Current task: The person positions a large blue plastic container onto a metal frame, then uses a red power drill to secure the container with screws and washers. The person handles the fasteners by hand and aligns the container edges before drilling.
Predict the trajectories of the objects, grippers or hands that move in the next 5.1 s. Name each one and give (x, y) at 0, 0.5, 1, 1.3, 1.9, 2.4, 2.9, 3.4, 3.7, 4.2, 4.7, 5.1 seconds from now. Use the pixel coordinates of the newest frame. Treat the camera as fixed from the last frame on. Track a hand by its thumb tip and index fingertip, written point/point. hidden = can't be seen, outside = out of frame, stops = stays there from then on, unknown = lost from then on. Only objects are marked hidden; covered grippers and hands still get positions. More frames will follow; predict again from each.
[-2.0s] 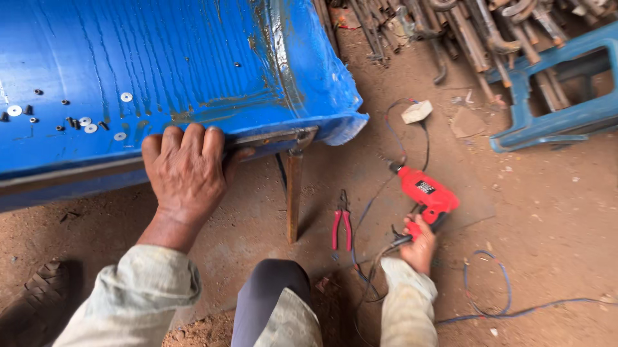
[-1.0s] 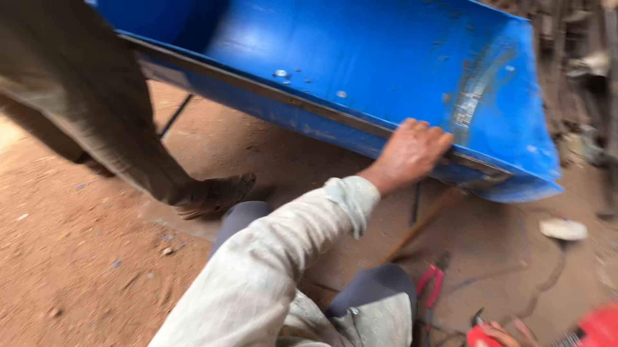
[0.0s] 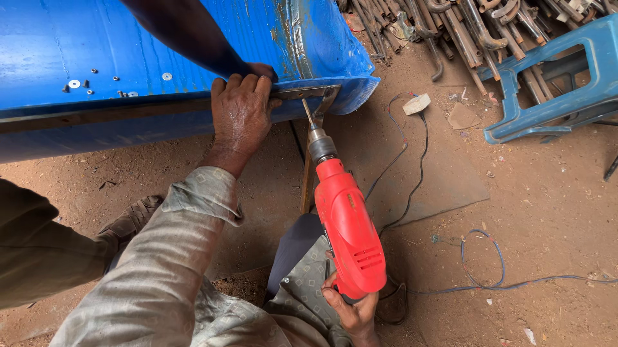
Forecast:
red power drill: (346, 224) (343, 219) (341, 220) (339, 220) (338, 220) (338, 220) (336, 220) (335, 219) (336, 219) (336, 206) stops
right hand: (328, 289)/(332, 271) (324, 281)/(333, 254) (320, 280)/(327, 260) (318, 280)/(323, 263) (317, 276)/(322, 262) (317, 276)/(322, 260) (315, 275)/(317, 268) (315, 275)/(316, 268) (314, 273)/(316, 267) (313, 263)/(315, 249) (310, 260)/(318, 238) (312, 261)/(314, 246)

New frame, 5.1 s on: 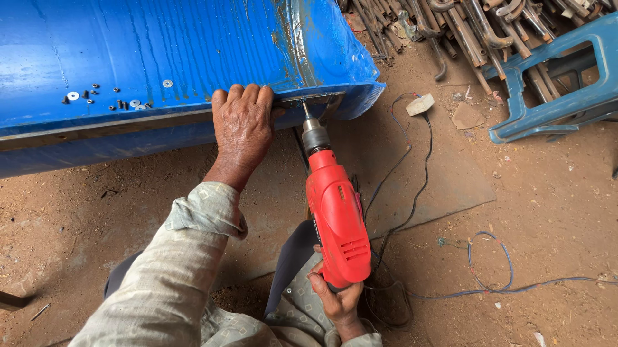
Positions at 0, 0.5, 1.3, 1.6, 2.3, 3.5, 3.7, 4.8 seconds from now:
red power drill: (337, 217) (332, 205) (405, 265) (401, 215) (371, 190) (366, 178) (366, 178) hidden
left hand: (282, 109)/(265, 103) (283, 109)/(266, 103) (268, 116)/(254, 102) (263, 124)/(250, 109) (256, 123)/(248, 106) (274, 101)/(272, 95) (276, 98)/(276, 90) (54, 105)/(48, 107)
right hand: (315, 272)/(317, 257) (312, 265)/(319, 246) (381, 324)/(391, 310) (410, 265)/(419, 238) (383, 211)/(381, 202) (353, 176)/(354, 170) (360, 144)/(363, 139) (276, 82)/(285, 87)

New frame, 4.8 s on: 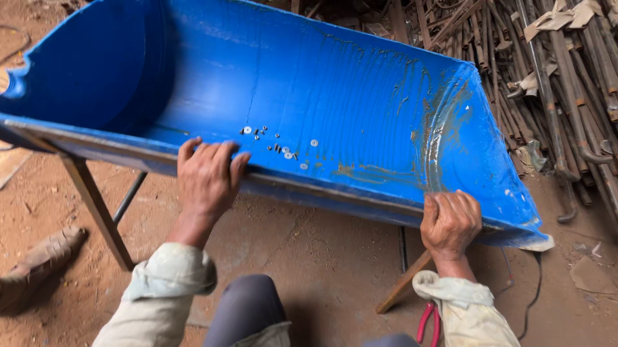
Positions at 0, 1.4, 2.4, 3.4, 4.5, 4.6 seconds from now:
silver flat washer: (286, 149) (286, 149) (286, 149) hidden (438, 231) (434, 239)
left hand: (248, 152)/(240, 149) (265, 158)/(270, 150) (276, 157)/(278, 158) (288, 152)/(288, 153) (423, 236)/(424, 227) (421, 244)/(420, 234)
right hand: (428, 192)/(429, 197) (443, 276)/(444, 269) (451, 304)/(457, 284) (447, 238)/(439, 239) (457, 257)/(456, 251) (453, 263)/(450, 257)

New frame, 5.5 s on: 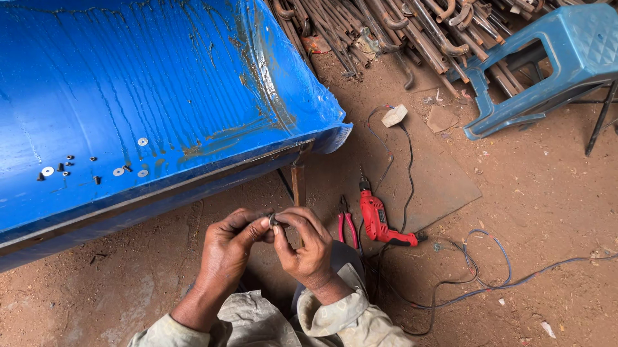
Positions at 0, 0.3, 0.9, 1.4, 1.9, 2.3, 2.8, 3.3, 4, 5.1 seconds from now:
small dark bolt: (274, 222) (276, 228) (271, 234) (272, 233) (272, 230) hidden hidden hidden hidden hidden
small metal nut: hidden hidden hidden (278, 241) (280, 238) (278, 250) (275, 262) (276, 269) (284, 239) (279, 156)
left hand: (265, 223)/(270, 221) (267, 233)/(270, 230) (263, 237)/(268, 236) (265, 231)/(268, 230) (264, 228)/(265, 228) (258, 131)/(256, 126) (254, 142)/(255, 136) (251, 144)/(250, 140) (259, 158)/(256, 142) (271, 164)/(276, 145)
right hand: (279, 225)/(281, 216) (281, 232)/(283, 223) (275, 241)/(278, 230) (271, 244)/(279, 233) (279, 243)/(285, 235) (279, 255)/(285, 255) (274, 267)/(280, 263) (274, 273)/(280, 267) (282, 243)/(287, 236) (278, 159)/(283, 153)

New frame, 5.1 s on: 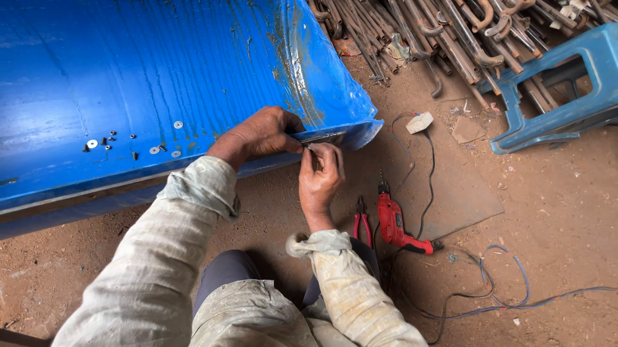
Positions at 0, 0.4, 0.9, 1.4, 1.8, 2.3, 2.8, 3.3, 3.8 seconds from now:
left hand: (300, 154)/(305, 137) (303, 152)/(308, 134) (303, 152)/(309, 134) (304, 152)/(309, 136) (303, 152)/(308, 136) (303, 153)/(308, 137) (302, 152)/(308, 135) (299, 151)/(301, 133) (291, 156)/(293, 140)

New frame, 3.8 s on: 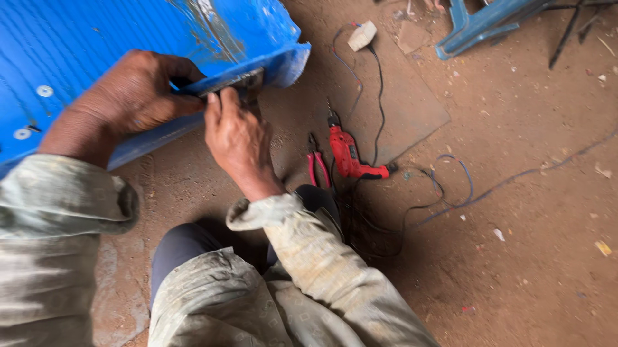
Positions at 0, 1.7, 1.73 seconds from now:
right hand: (210, 97)/(222, 99) (304, 192)/(319, 181) (300, 187)/(318, 175)

